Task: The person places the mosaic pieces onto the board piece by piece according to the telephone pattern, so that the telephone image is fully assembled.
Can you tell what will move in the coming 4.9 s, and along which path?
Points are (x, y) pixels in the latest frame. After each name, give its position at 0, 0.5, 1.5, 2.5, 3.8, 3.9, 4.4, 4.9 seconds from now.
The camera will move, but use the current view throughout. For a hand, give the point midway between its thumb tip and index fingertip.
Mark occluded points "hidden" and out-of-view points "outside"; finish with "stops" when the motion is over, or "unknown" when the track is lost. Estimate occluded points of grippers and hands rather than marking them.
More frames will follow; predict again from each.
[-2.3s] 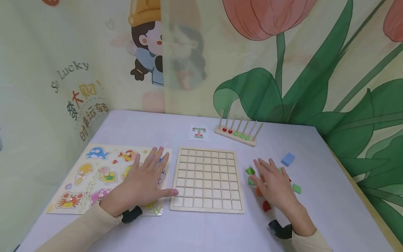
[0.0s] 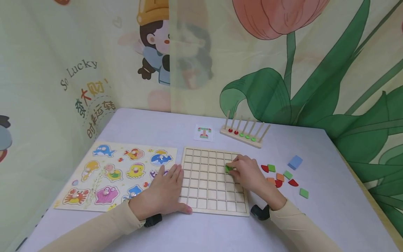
red quarter-circle tile: (278, 183) (278, 183) (278, 183) (278, 184) (276, 181) (277, 180) (251, 166) (231, 159)
right hand: (226, 170) (226, 171) (232, 167) (280, 181) (273, 184) (273, 184) (248, 170) (227, 161)

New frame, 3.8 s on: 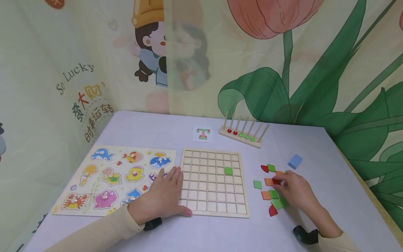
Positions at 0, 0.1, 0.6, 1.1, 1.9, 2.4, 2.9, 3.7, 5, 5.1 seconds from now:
red quarter-circle tile: (276, 181) (277, 180) (251, 167) (230, 160) (226, 161) stops
right hand: (273, 185) (273, 184) (247, 170) (226, 162) (224, 163) (224, 164) (226, 162) (252, 178) (251, 183) (250, 182)

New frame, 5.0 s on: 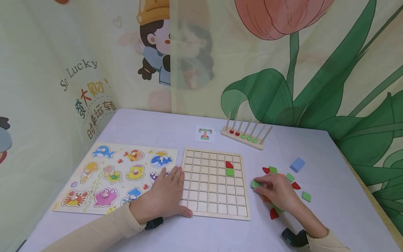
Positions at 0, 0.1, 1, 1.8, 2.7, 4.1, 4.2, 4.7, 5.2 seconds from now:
green square tile: (256, 184) (254, 183) (225, 165) (222, 164) stops
right hand: (253, 186) (252, 184) (224, 166) (219, 164) (240, 164) (283, 208) stops

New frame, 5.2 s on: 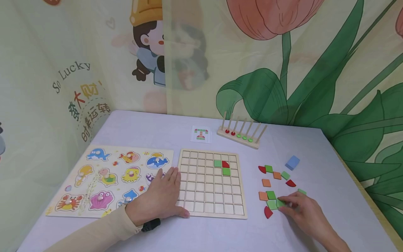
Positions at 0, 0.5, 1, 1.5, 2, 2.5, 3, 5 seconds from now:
green square tile: (281, 203) (282, 199) (254, 185) (226, 167) (213, 163) (210, 163) stops
right hand: (278, 206) (279, 203) (251, 189) (224, 170) (211, 165) (207, 164) (207, 164) (271, 196)

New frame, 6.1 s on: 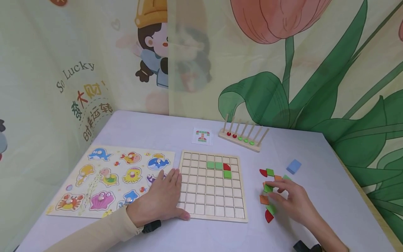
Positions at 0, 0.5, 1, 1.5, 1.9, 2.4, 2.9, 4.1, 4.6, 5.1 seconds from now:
green square tile: (268, 188) (235, 177) (209, 166) (203, 164) stops
right hand: (265, 191) (233, 179) (206, 167) (200, 166) (200, 165) (200, 165) (216, 160) (283, 183) (267, 176) (263, 176)

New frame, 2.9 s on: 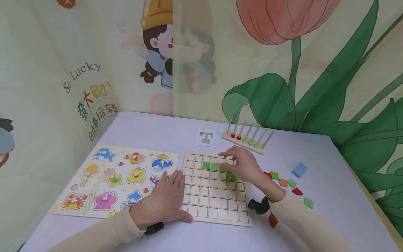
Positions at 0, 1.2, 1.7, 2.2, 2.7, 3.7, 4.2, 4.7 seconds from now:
red quarter-circle tile: (268, 175) (268, 175) (268, 175) (268, 176) (266, 177) (267, 179) (245, 170) (214, 165)
right hand: (219, 162) (288, 187) (271, 179) (268, 179) (263, 180) (265, 181) (243, 172) (211, 168)

